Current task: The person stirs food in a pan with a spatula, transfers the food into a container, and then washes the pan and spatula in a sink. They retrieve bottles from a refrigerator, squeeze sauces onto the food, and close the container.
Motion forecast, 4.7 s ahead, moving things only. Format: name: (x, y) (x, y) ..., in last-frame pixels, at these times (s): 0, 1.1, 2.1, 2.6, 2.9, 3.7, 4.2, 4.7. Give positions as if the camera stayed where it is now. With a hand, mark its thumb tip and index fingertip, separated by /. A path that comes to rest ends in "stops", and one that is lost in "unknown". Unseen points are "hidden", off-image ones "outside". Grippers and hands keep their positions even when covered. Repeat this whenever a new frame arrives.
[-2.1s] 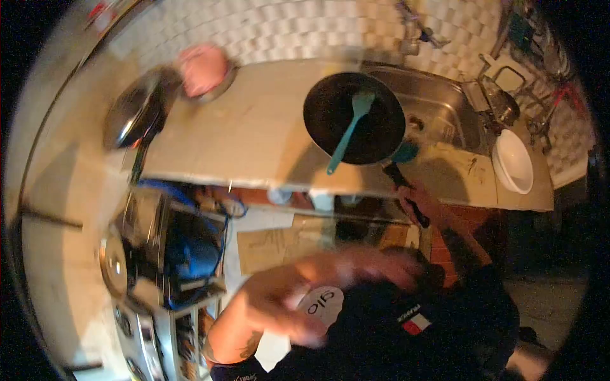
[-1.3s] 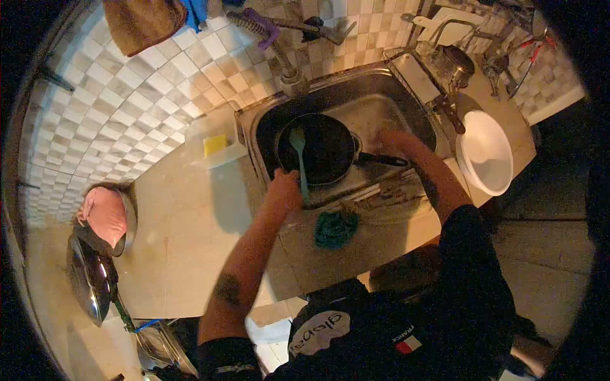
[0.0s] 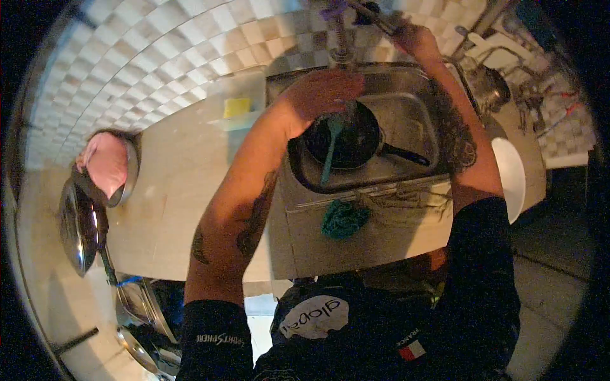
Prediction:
left hand: (348, 85)/(365, 84) outside outside outside outside outside outside outside
right hand: (398, 29)/(400, 27) (233, 312)/(228, 308) outside outside outside outside outside outside

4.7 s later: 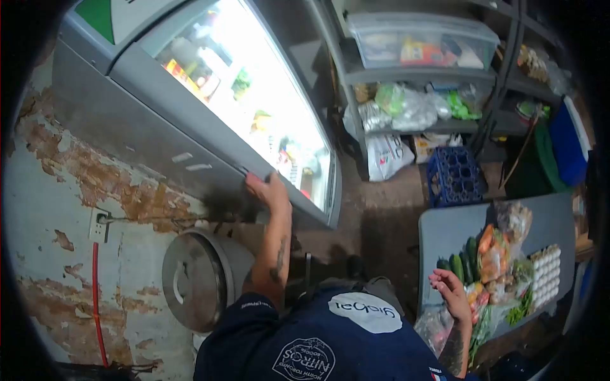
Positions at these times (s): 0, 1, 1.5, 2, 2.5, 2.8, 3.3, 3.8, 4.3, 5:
glass refrigerator door: (246, 107) (293, 2) (293, 2) (293, 2) (293, 2) (293, 2) (293, 43) hidden hidden hidden
white sauce squeeze bottle: hidden (173, 55) (212, 21) (265, 143) (263, 162) (267, 165) (268, 182) (301, 379) outside hidden
yellow sauce squeeze bottle: hidden hidden hidden hidden hidden (173, 62) (235, 83) (279, 347) outside hidden
left hand: (271, 170)/(254, 171) (243, 88)/(237, 75) (234, 63)/(214, 55) (282, 140)/(250, 141) (279, 155)/(249, 160) (285, 156)/(254, 161) (286, 176)/(257, 183) (322, 370)/outside outside unknown
right hand: (436, 283)/(433, 270) (177, 64)/(169, 49) (218, 37)/(220, 11) (176, 59)/(176, 59) (174, 78)/(165, 76) (176, 67)/(163, 61) (237, 69)/(234, 47) (268, 355)/(241, 345) outside unknown

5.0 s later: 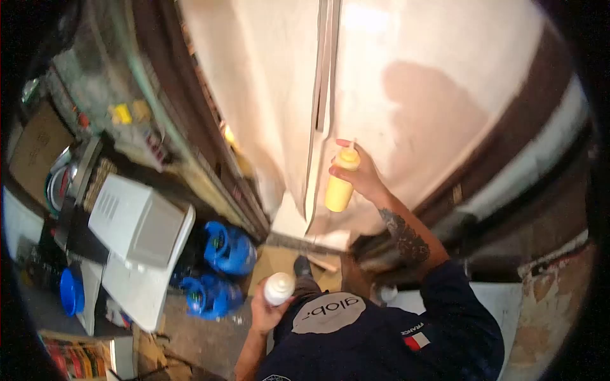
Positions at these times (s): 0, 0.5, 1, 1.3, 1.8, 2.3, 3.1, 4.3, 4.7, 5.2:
beige curtain panel: (259, 95) (395, 58) hidden hidden hidden hidden hidden hidden hidden hidden
white sauce squeeze bottle: (278, 290) (294, 75) (245, 40) (238, 26) (258, 33) stops
yellow sauce squeeze bottle: (342, 179) (378, 90) (282, 43) (264, 42) (271, 30) (265, 30) (273, 19) (286, 32) stops
white takeout box filled with food: hidden hidden hidden (285, 44) (285, 44) (285, 44) (284, 52) (285, 64) stops
left hand: (294, 298)/(272, 278) (304, 93)/(291, 85) (243, 45)/(233, 48) (237, 36)/(235, 30) (260, 37)/(256, 35) (261, 31)/(266, 34) (271, 14)/(273, 17) (288, 32)/(289, 31) stops
right hand: (332, 172)/(337, 144) (373, 87)/(380, 83) (279, 47)/(277, 43) (261, 44)/(261, 42) (269, 30)/(275, 30) (261, 25)/(269, 25) (286, 50)/(290, 50) stops

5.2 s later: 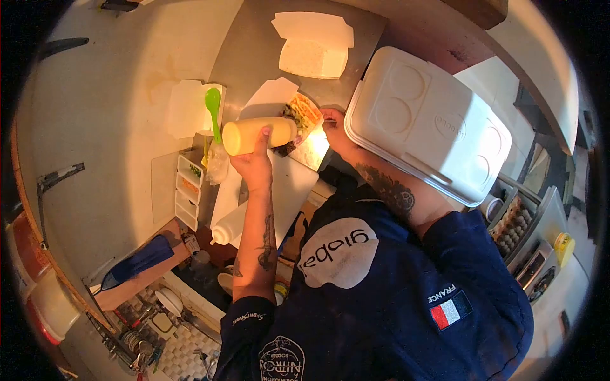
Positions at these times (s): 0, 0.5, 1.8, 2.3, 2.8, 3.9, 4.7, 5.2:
yellow sauce squeeze bottle: (260, 134) (258, 137) (240, 140) (235, 144) (228, 147) (244, 162) (247, 148) (238, 148)
white takeout box filled with food: (299, 121) (299, 121) (299, 121) (299, 121) (299, 121) (290, 122) stops
left hand: (265, 127)/(250, 123) (263, 132)/(246, 127) (243, 136)/(226, 135) (239, 139)/(220, 139) (229, 141)/(214, 142) (241, 157)/(225, 156) (246, 145)/(227, 144) (231, 144)/(217, 146)
right hand: (326, 123)/(321, 113) (324, 124)/(320, 113) (323, 126)/(320, 112) (324, 124)/(321, 111) (317, 128)/(324, 121) (303, 130)/(310, 121) (304, 131)/(310, 122) (297, 155)/(303, 153)

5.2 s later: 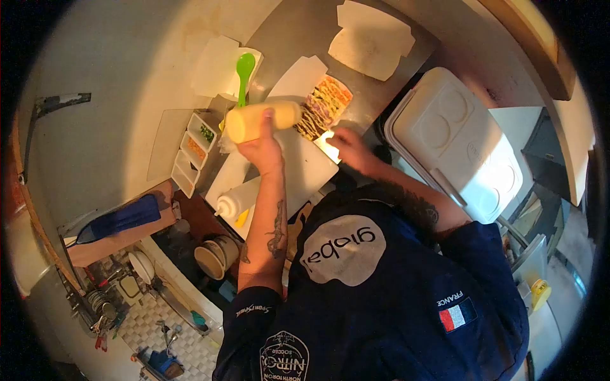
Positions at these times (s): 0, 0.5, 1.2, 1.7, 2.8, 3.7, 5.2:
white sauce squeeze bottle: (238, 200) (238, 200) (253, 194) (263, 174) (208, 140) (253, 135) (236, 124)
yellow sauce squeeze bottle: (264, 120) (268, 123) (284, 23) (291, 25) stops
white takeout box filled with food: (322, 108) (322, 108) (322, 108) (322, 108) (322, 108) (326, 109) (331, 93)
left hand: (267, 112)/(250, 110) (235, 154)/(269, 130) (241, 194)/(252, 181) (281, 170)/(253, 160) (190, 144)/(184, 121) (246, 117)/(221, 111) (254, 88)/(227, 87)
right hand: (326, 143)/(330, 142) (256, 132)/(261, 94) (253, 46)/outside (353, 148)/(354, 117) (356, 102)/(358, 89) (326, 65)/(327, 54) (364, 77)/(365, 75)

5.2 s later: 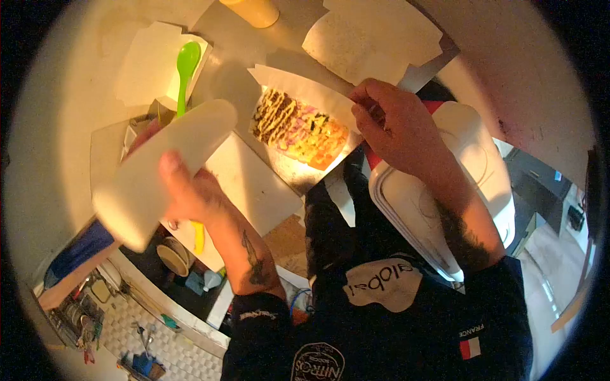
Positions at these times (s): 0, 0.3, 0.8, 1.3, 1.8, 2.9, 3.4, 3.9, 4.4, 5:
white sauce squeeze bottle: (164, 171) (185, 125) (173, 114) (207, 113) (200, 125) (177, 124) (183, 136) (188, 156) (165, 138) (179, 120)
left hand: (166, 148)/(133, 138) (204, 103)/(178, 102) (206, 91)/(178, 92) (213, 91)/(192, 89) (204, 101)/(193, 103) (183, 101)/(175, 104) (190, 117)/(178, 119) (195, 138)/(178, 137) (177, 116)/(165, 118) (196, 94)/(179, 96)
right hand: (356, 109)/(358, 103) (358, 107)/(360, 105) (357, 114)/(364, 107) (356, 115)/(363, 110) (355, 117)/(362, 111) (356, 120)/(363, 114) (357, 114)/(361, 110) (294, 135)/(280, 81) (212, 147)/(190, 115) (237, 132)/(209, 102)

